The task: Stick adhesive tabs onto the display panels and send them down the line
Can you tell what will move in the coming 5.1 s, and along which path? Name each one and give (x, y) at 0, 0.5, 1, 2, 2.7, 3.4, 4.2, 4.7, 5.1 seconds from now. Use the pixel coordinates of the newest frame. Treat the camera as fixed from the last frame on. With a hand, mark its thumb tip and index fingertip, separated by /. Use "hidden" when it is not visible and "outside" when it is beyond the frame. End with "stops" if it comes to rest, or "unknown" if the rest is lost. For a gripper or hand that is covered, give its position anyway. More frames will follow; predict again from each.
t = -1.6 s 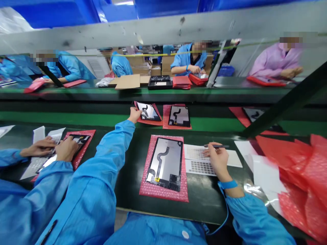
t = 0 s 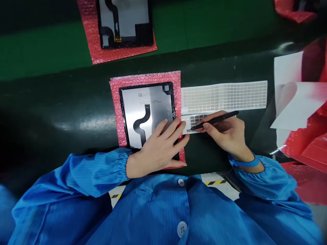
black tweezers: (215, 120) (214, 121) (222, 107) (198, 97) (199, 97) (199, 97) (215, 92) stops
small adhesive tab: (189, 130) (188, 130) (195, 120) (173, 115) (173, 115) (174, 115) hidden hidden hidden
left hand: (185, 165)/(187, 135) (188, 164)/(189, 134) (187, 159)/(181, 136) (176, 141)/(174, 119) (175, 140)/(174, 119) (178, 140)/(174, 116) (189, 138)/(189, 113) unknown
right hand: (202, 124)/(203, 121) (201, 125)/(202, 121) (209, 109)/(210, 107) (187, 104)/(189, 99) (187, 104)/(190, 99) (186, 105)/(189, 100) (200, 97)/(204, 92) stops

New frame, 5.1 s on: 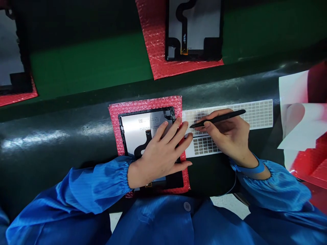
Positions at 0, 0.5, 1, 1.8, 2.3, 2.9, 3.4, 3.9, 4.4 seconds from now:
black tweezers: (218, 118) (236, 116) (184, 106) (143, 125) (142, 127) (141, 125) (193, 119) (238, 120) (236, 125)
display panel with flex cable: (151, 146) (151, 146) (151, 146) (151, 146) (151, 146) (151, 146) (151, 146) (151, 146) (149, 170)
pink bubble wrap sleeve: (150, 145) (150, 145) (150, 145) (150, 145) (150, 145) (150, 145) (150, 145) (149, 166) (148, 193)
small adhesive tab: (189, 127) (199, 128) (154, 118) (130, 136) (131, 137) (131, 135) (130, 137) hidden hidden
left hand: (191, 162)/(191, 135) (196, 168)/(195, 137) (166, 177)/(163, 159) (150, 168)/(159, 152) (146, 164)/(156, 151) (144, 160)/(153, 151) (126, 148)/(120, 150) (119, 144)/(118, 148) (113, 143)/(112, 152)
right hand: (202, 124)/(207, 118) (224, 117)/(230, 112) (173, 112)/(185, 103) (135, 128)/(142, 124) (136, 129)/(140, 125) (133, 127)/(138, 125) (180, 119)/(186, 113) (223, 123)/(230, 115) (221, 127)/(222, 122)

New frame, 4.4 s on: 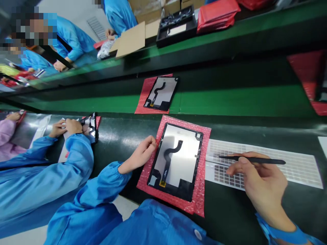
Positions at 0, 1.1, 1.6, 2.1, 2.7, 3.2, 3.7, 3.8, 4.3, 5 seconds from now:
black tweezers: (251, 159) (259, 160) (254, 158) (254, 161) (253, 154) (249, 162) (243, 170) (244, 170) (243, 169) (226, 158)
display panel with flex cable: (175, 161) (215, 91) stops
pink bubble wrap sleeve: (175, 164) (213, 95) stops
display panel with flex cable: (161, 93) (151, 96) hidden hidden (170, 160) (178, 161) stops
pink bubble wrap sleeve: (155, 95) (144, 98) hidden hidden (168, 153) (171, 154) stops
small adhesive tab: hidden hidden hidden hidden hidden hidden hidden hidden (213, 167) (201, 161)
left hand: (156, 143)/(153, 149) (150, 80)/(148, 79) unknown
right hand: (237, 156)/(240, 155) (250, 156)/(247, 153) (248, 155)/(245, 152) (250, 157)/(247, 153) (238, 150)/(245, 149) (231, 161)/(238, 159) (225, 169)/(232, 165) (226, 169)/(232, 165) (227, 169)/(231, 164) (217, 157)/(221, 155)

